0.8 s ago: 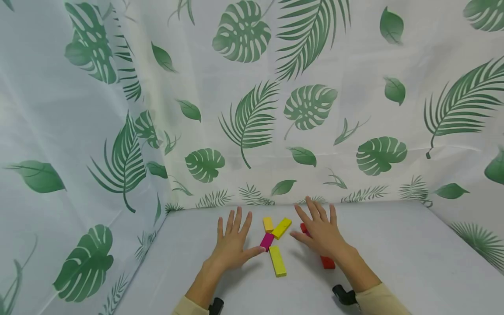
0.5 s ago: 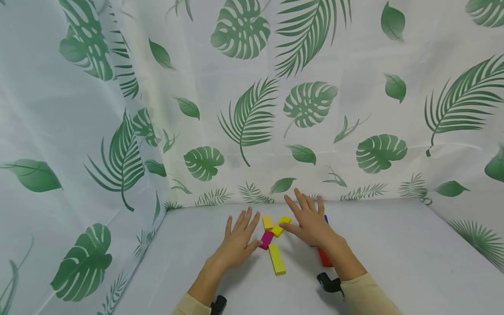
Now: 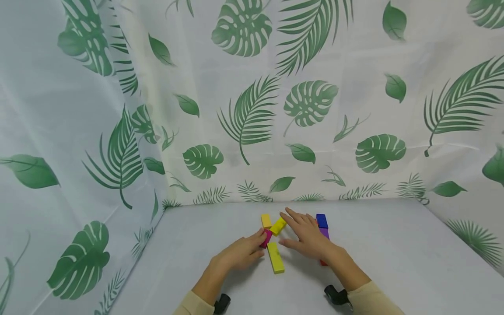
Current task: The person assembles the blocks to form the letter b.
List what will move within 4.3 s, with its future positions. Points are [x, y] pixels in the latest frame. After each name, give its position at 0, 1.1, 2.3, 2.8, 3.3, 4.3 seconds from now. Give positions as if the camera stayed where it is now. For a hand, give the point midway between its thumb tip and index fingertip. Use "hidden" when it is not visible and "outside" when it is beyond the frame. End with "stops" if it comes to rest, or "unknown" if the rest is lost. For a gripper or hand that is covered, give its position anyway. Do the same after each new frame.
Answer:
magenta block: [266, 238] [258, 250] [264, 278] [266, 282] [270, 288] [272, 291]
left hand: [275, 242] [267, 256] [273, 280] [275, 284] [279, 290] [281, 292]
right hand: [287, 226] [283, 258] stops

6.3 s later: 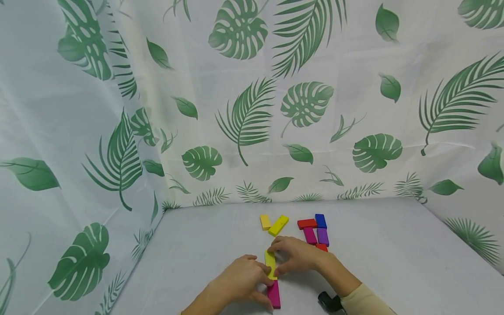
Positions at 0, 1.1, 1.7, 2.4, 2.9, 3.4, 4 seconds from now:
right hand: [278, 263] [279, 265] [279, 265] [280, 227] [279, 215] [283, 223] [283, 225]

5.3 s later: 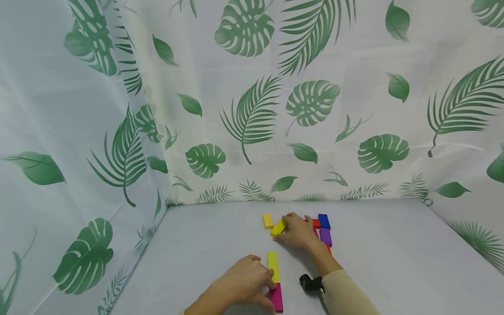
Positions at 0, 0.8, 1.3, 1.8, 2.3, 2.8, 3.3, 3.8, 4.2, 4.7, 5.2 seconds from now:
long yellow block: [279, 227] [276, 227] [277, 229] [274, 231] [272, 237] stops
right hand: [286, 227] [282, 226] [282, 228] [279, 230] [278, 236] [277, 239] stops

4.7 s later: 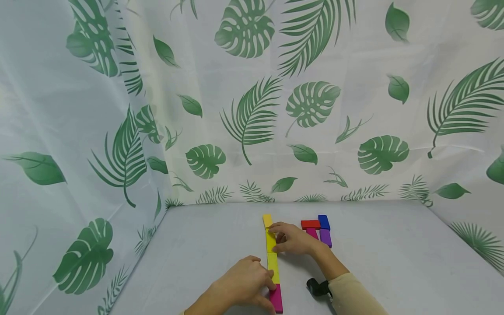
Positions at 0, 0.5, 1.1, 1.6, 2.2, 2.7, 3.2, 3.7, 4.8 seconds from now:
right hand: [278, 241] [277, 241] [277, 242] [278, 242] [277, 239] [276, 224] [273, 217] stops

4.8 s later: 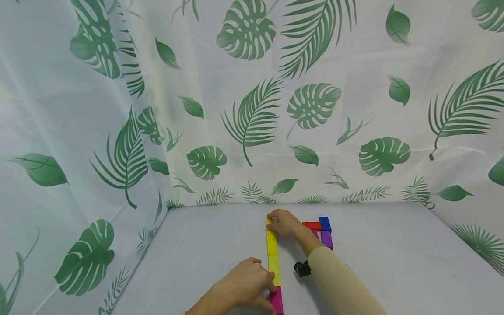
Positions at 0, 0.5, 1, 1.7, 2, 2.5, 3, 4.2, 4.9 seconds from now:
right hand: [275, 221] [275, 222] [275, 221] [275, 222] [275, 223] [277, 221] [279, 220] [286, 229] [305, 231]

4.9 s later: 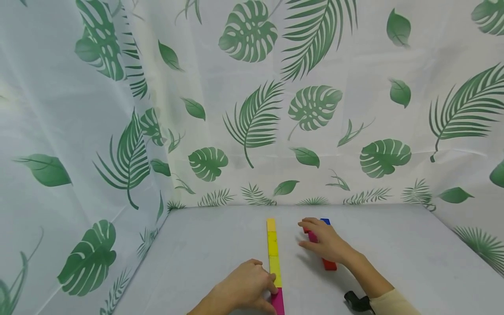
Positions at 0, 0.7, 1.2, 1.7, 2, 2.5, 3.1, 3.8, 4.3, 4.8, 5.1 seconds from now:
red block: [329, 263] [329, 263] [329, 263] [329, 263] [329, 263] [329, 263] [329, 259] [325, 261] [319, 264] [314, 264] [308, 263]
right hand: [306, 232] [313, 233] [316, 233] [326, 246] [329, 247] [332, 252] [334, 253] [332, 258] [330, 261] [325, 263] [319, 263]

